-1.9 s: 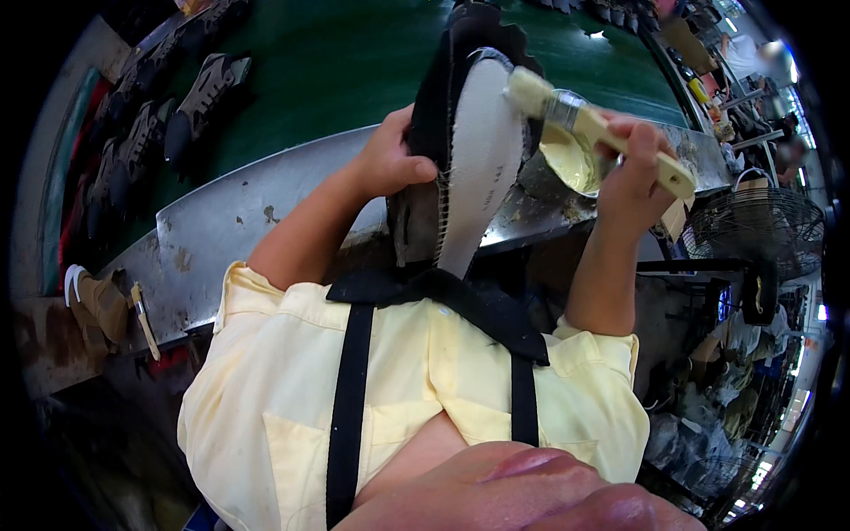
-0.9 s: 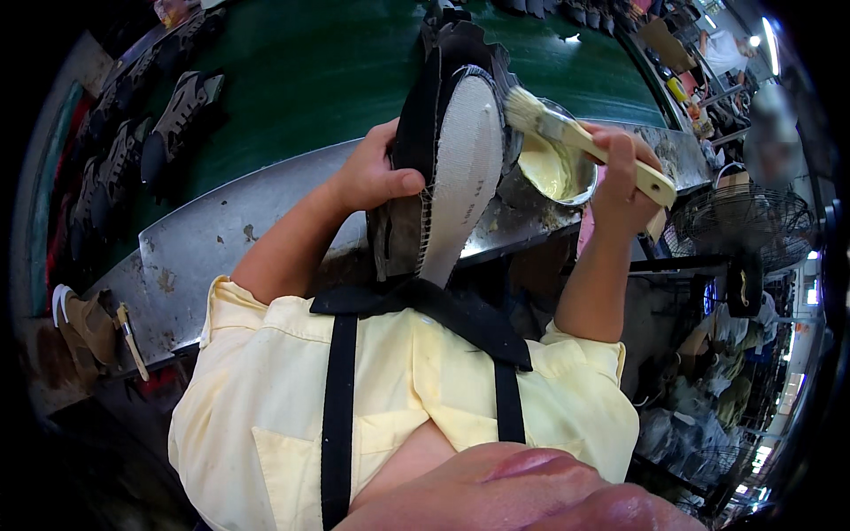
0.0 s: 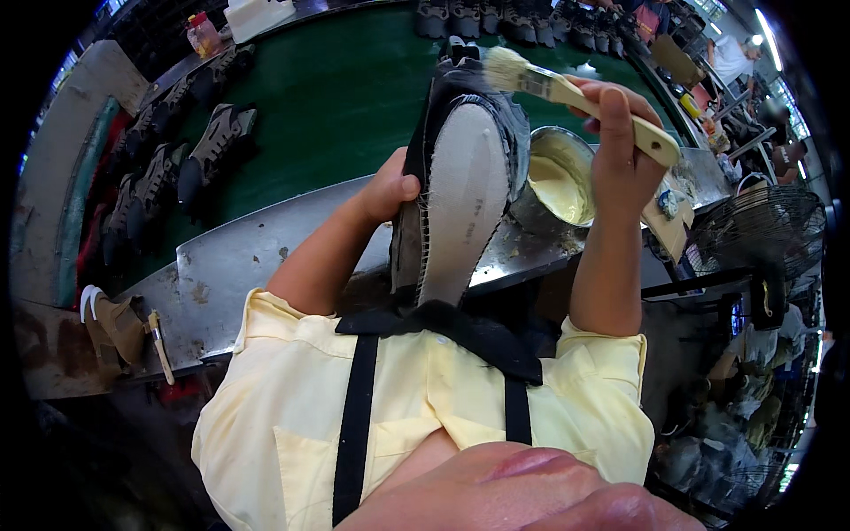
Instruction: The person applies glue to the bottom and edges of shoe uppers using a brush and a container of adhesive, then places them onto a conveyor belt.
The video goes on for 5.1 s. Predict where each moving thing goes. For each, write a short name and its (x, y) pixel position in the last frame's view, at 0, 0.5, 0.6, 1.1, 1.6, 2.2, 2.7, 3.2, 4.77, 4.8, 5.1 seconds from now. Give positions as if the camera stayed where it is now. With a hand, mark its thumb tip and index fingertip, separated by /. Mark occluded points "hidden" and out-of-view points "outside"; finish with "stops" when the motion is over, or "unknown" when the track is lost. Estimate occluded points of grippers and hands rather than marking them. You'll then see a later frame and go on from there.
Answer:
wooden-handled glue brush: (579, 101) (577, 99) (577, 110) (503, 170) (561, 133) (499, 237) (589, 110) (597, 252) (639, 235) stops
black and grey shoe upper: (462, 189) (487, 184) (488, 182) (501, 173) (544, 178) (529, 182) (520, 184) (511, 177) (540, 155) (540, 157) (507, 171)
left hand: (415, 185)/(465, 157) (414, 187)/(473, 157) (412, 182)/(473, 157) (376, 159)/(457, 149) (399, 148)/(479, 136) unknown
right hand: (599, 90)/(586, 85) (566, 93)/(574, 86) (576, 105)/(582, 97) (504, 191)/(513, 174) (570, 138)/(573, 125) (514, 272)/(505, 244) (584, 106)/(594, 98) (626, 250)/(609, 248) (642, 257)/(644, 246) stops

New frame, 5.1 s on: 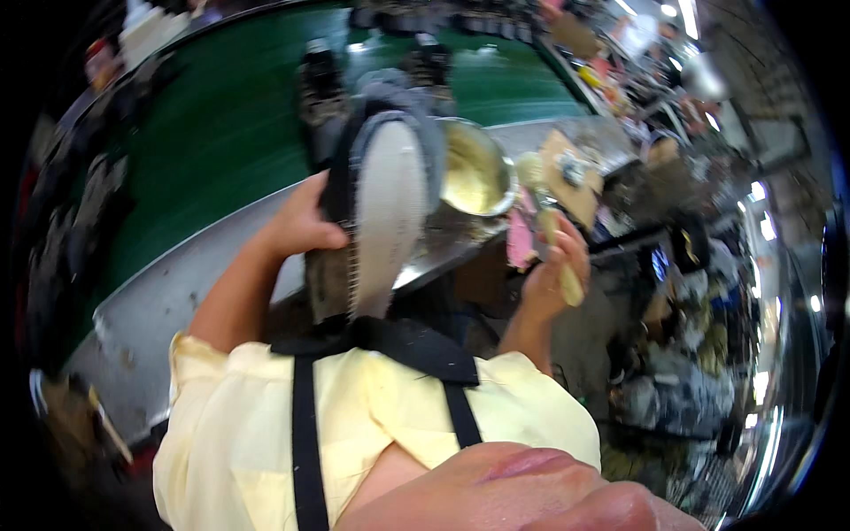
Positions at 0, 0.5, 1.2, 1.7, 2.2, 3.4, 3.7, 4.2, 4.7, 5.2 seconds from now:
wooden-handled glue brush: (550, 228) (539, 206) (556, 216) (551, 227) (528, 219) (482, 181) (496, 184) (478, 181) (524, 172) (423, 173)
black and grey shoe upper: (381, 202) (353, 226) (302, 189) (177, 147) (156, 163) (140, 186) stops
black and grey shoe upper: (321, 98) (321, 98) (321, 98) (321, 98) (321, 98) (325, 92) (336, 50) (272, 146) (351, 222) (306, 233)
left hand: (346, 244)/(361, 175) (356, 259)/(375, 184) (349, 219)/(299, 108) (117, 146)/(130, 148) (148, 155)/(156, 166) (300, 145)/(340, 97) (297, 106)/(316, 50) (167, 136)/(198, 125) (306, 193)/(330, 170) (287, 197)/(336, 165)
right hand: (553, 246)/(556, 234) (553, 242)/(556, 219) (572, 252)/(570, 228) (564, 242)/(557, 230) (539, 225)/(532, 217) (479, 177)/(482, 177) (500, 170)/(494, 178) (487, 162)/(476, 176) (564, 166)/(539, 170) (463, 130)/(432, 152)

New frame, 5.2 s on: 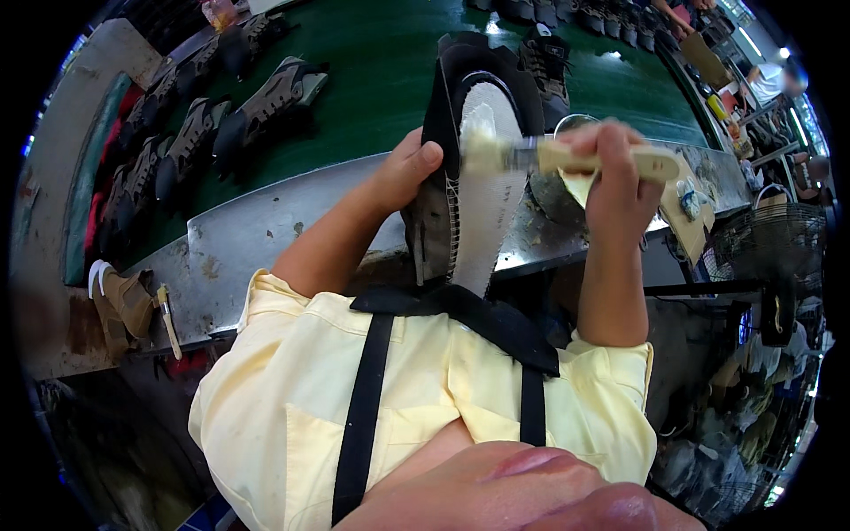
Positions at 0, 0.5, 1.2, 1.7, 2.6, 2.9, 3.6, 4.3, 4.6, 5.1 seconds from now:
wooden-handled glue brush: (568, 158) (594, 176) (564, 214) (619, 140) (626, 88) (649, 129) (634, 100) (620, 106) (585, 132) (543, 238)
black and grey shoe upper: (475, 166) (466, 160) (486, 168) (512, 171) (553, 177) (553, 175) (533, 195) (581, 185) (613, 179) (628, 186)
left hand: (430, 148)/(477, 134) (424, 154)/(468, 133) (442, 139)/(486, 137) (461, 156)/(488, 142) (502, 166)/(519, 145) (502, 162)/(523, 145) (459, 145)/(520, 135) (452, 117)/(519, 130) (454, 114)/(521, 125) (389, 101)/(500, 113)
right hand: (612, 126)/(579, 140) (632, 152)/(607, 165) (601, 195)/(574, 199) (655, 143)/(631, 136) (651, 88)/(634, 78) (668, 111)/(651, 108) (631, 92)/(633, 85) (617, 111)/(625, 98) (590, 142)/(591, 129) (551, 277)/(552, 253)

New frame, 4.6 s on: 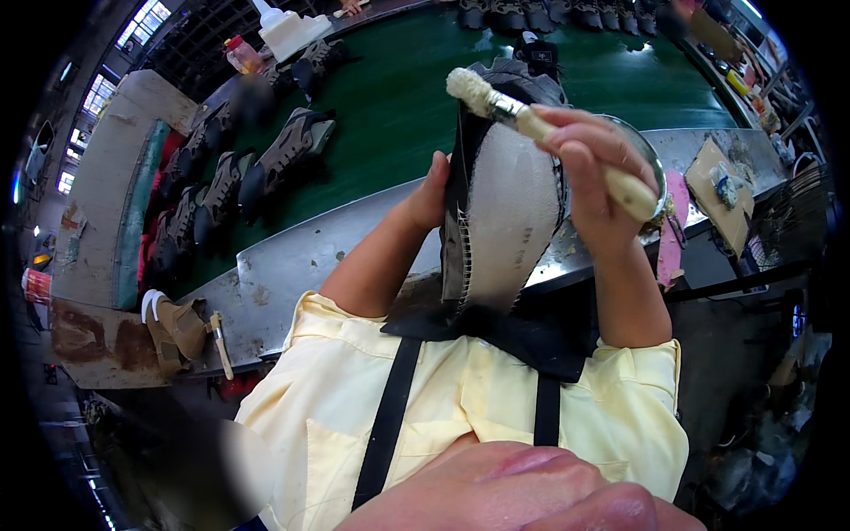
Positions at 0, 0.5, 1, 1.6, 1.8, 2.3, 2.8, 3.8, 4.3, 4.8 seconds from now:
wooden-handled glue brush: (550, 138) (521, 258) (569, 159) (648, 161) (641, 136) (653, 162) (648, 239) (551, 96) (659, 131) (678, 211)
black and grey shoe upper: (505, 196) (524, 196) (601, 200) (565, 157) (543, 158) (513, 146) (419, 144) (219, 167) (164, 235) (342, 113)
left hand: (430, 146)/(514, 140) (380, 140)/(486, 132) (445, 148)/(517, 132) (462, 143)/(530, 143) (479, 142)/(544, 156) (489, 145)/(538, 158) (495, 191)/(503, 143) (491, 195)/(433, 95) (442, 135)/(397, 96) (311, 128)/(326, 114)
right hand: (557, 147)/(556, 133) (532, 298)/(532, 273) (567, 182)/(579, 158) (646, 133)/(648, 137) (651, 116)/(647, 113) (667, 148)/(660, 152) (675, 232)/(659, 235) (592, 158)/(586, 116) (688, 175)/(682, 144) (705, 238)/(694, 222)

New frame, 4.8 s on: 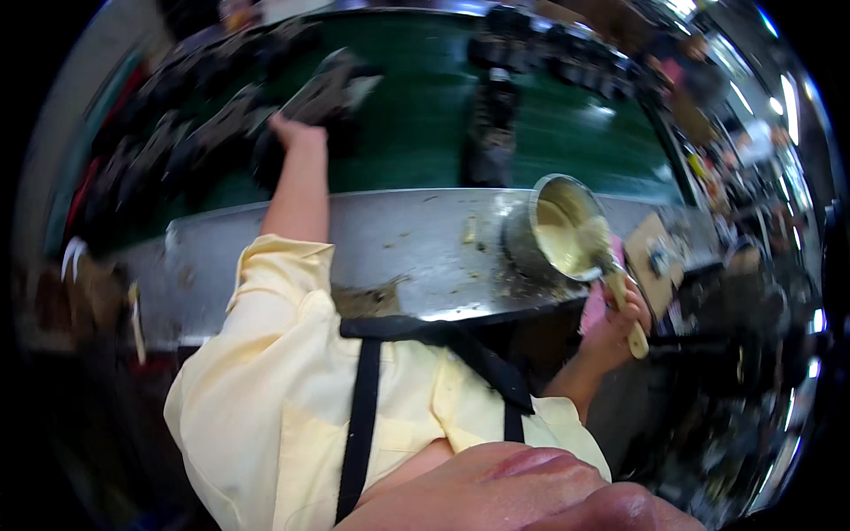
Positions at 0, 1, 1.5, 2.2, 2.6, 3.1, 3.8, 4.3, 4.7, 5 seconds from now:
wooden-handled glue brush: (615, 283) (612, 284) (608, 277) (558, 226) (616, 242) (597, 250) (632, 214) (576, 252) (570, 276) (610, 220)
black and grey shoe upper: (493, 129) (508, 136) (431, 97) (440, 227) (473, 230) (516, 242) (499, 236) stops
left hand: (276, 108)/(294, 97) (465, 141)/(510, 129) (372, 40)/(393, 44) (365, 180)/(407, 178) (417, 207)/(414, 172) (452, 222)/(451, 181) (468, 240)/(480, 201) (463, 244)/(481, 204) (454, 236)/(475, 195) (452, 235)/(477, 199)
right hand: (635, 311)/(626, 295) (625, 294)/(616, 285) (620, 281)/(612, 274) (556, 212)/(556, 228) (636, 231)/(620, 231) (618, 232)/(603, 241) (686, 213)/(656, 208) (615, 234)/(589, 234) (609, 261)/(586, 266) (651, 215)/(624, 214)

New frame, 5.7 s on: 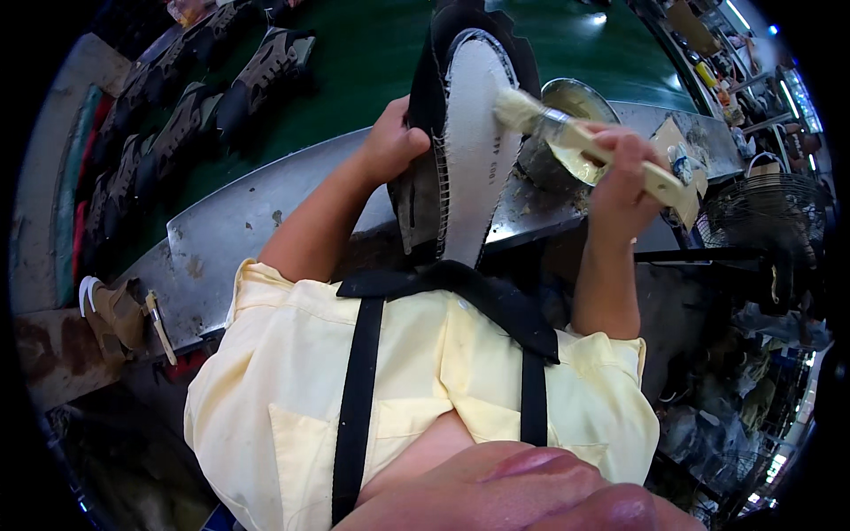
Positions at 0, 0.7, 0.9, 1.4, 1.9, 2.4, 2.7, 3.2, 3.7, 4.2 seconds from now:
wooden-handled glue brush: (590, 145) (626, 158) (627, 76) (649, 132) (665, 101) (617, 86) (613, 89) (614, 61) (513, 190) (561, 151)
black and grey shoe upper: (464, 133) (486, 142) (504, 147) (501, 145) (495, 148) (494, 154) (495, 151) (494, 146) (494, 135) (480, 134)
left hand: (425, 139)/(456, 108) (455, 158)/(476, 120) (473, 166)/(488, 125) (471, 161)/(486, 124) (452, 157)/(493, 125) (438, 157)/(502, 104) (437, 157)/(505, 101) (432, 148)/(508, 99) (417, 133)/(498, 94) (425, 120)/(489, 87)
right hand: (632, 143)/(603, 145) (655, 155)/(638, 154) (640, 69)/(626, 62) (683, 120)/(657, 122) (699, 109)/(682, 94) (618, 91)/(623, 79) (608, 99)/(621, 81) (607, 73)/(619, 58) (505, 222)/(521, 206) (548, 176)/(562, 148)

